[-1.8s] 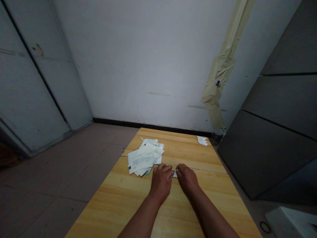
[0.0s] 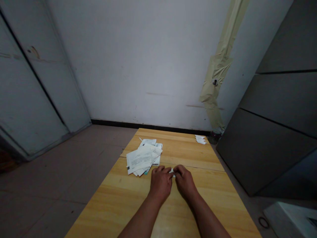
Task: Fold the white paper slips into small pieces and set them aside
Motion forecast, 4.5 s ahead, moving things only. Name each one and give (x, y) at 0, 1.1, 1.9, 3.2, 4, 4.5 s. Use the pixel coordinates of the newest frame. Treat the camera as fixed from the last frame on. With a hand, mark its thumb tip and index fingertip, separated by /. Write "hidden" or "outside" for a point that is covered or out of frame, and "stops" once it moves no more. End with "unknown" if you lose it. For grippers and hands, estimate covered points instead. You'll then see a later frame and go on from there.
left hand: (170, 178)/(176, 174) (165, 177)/(170, 179) (167, 175)/(170, 176) (168, 177)/(172, 178) (174, 183)/(177, 185) (175, 183)/(177, 186)
right hand: (177, 173)/(174, 173) (178, 178)/(174, 173) (177, 178)/(170, 166) (174, 178)/(171, 180) (187, 185)/(179, 182) (186, 182)/(180, 180)

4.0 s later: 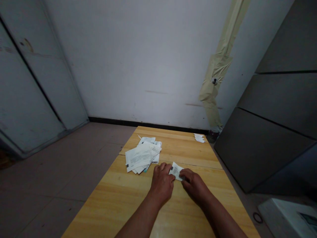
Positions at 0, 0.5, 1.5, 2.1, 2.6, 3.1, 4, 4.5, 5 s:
right hand: (185, 183)/(178, 180) (185, 179)/(179, 178) (180, 171)/(180, 174) (179, 171)/(179, 174) (186, 170)/(187, 171) (183, 174)/(184, 172) (183, 176)/(181, 169) (184, 173)/(178, 171) (184, 174)/(177, 170)

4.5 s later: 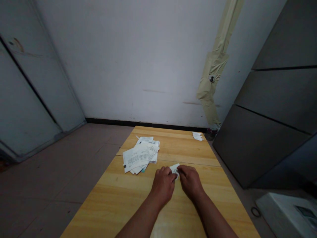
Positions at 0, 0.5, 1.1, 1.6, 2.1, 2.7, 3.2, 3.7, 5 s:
left hand: (173, 180)/(178, 179) (168, 179)/(176, 176) (173, 178)/(174, 182) (170, 176)/(171, 179) (169, 175)/(170, 177) (169, 175)/(170, 176) (168, 175)/(170, 174) (172, 175)/(174, 177) (172, 175)/(174, 177)
right hand: (181, 172)/(176, 170) (182, 173)/(175, 169) (183, 176)/(178, 178) (179, 175)/(178, 179) (178, 172)/(178, 175) (178, 174)/(178, 175) (179, 174)/(178, 175) (180, 175)/(177, 175) (182, 174)/(180, 174)

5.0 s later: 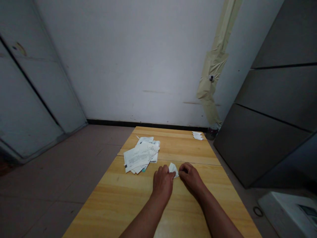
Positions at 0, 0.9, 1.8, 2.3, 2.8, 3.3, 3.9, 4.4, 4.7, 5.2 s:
left hand: (173, 174)/(175, 176) (173, 178)/(175, 176) (172, 176)/(173, 176) (172, 175)/(173, 177) (172, 182)/(174, 176) (171, 179)/(174, 176) (174, 181)/(174, 177) (173, 177)/(173, 177) (171, 178)/(174, 177) (171, 175)/(174, 176)
right hand: (182, 173)/(180, 174) (180, 174)/(173, 172) (182, 174)/(176, 176) (186, 177)/(181, 181) (182, 177)/(176, 176) (183, 180)/(177, 176) (181, 178)/(176, 176) (179, 177)/(177, 181) (179, 175)/(178, 180) (178, 176)/(176, 177)

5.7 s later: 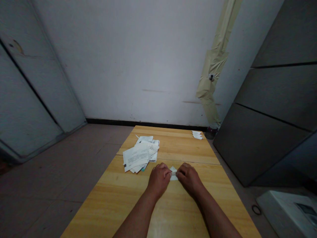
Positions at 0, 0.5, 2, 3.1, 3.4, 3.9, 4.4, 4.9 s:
left hand: (169, 173)/(173, 176) (167, 172)/(171, 170) (173, 173)/(173, 177) (170, 176)/(172, 181) (170, 177)/(172, 181) (171, 176)/(173, 178) (170, 175)/(172, 169) (168, 174)/(174, 170)
right hand: (179, 172)/(178, 177) (180, 170)/(180, 174) (184, 171)/(180, 171) (179, 173)/(178, 173) (185, 175)/(180, 171) (181, 173)/(177, 168) (180, 174)/(174, 170) (179, 171)/(179, 172)

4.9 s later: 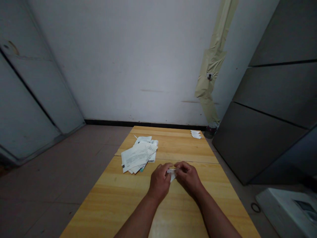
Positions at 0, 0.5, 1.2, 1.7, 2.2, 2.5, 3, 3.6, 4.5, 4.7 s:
folded white paper slip: (172, 173) (168, 166) (171, 171) (172, 171) (172, 171) (172, 171) (171, 171) (174, 171) stops
left hand: (167, 174)/(172, 170) (170, 170)/(168, 169) (163, 174)/(168, 175) (164, 172)/(166, 176) (164, 171)/(164, 175) (164, 170)/(164, 174) (162, 170)/(164, 171) (171, 175)/(172, 178) (168, 177)/(170, 182) (168, 177)/(170, 182)
right hand: (177, 171)/(177, 171) (171, 173)/(172, 172) (177, 174)/(175, 177) (178, 172)/(178, 176) (179, 171)/(180, 175) (179, 171)/(180, 174) (179, 171)/(180, 174) (187, 166)/(183, 165) (176, 171)/(177, 172) (176, 172)/(177, 171)

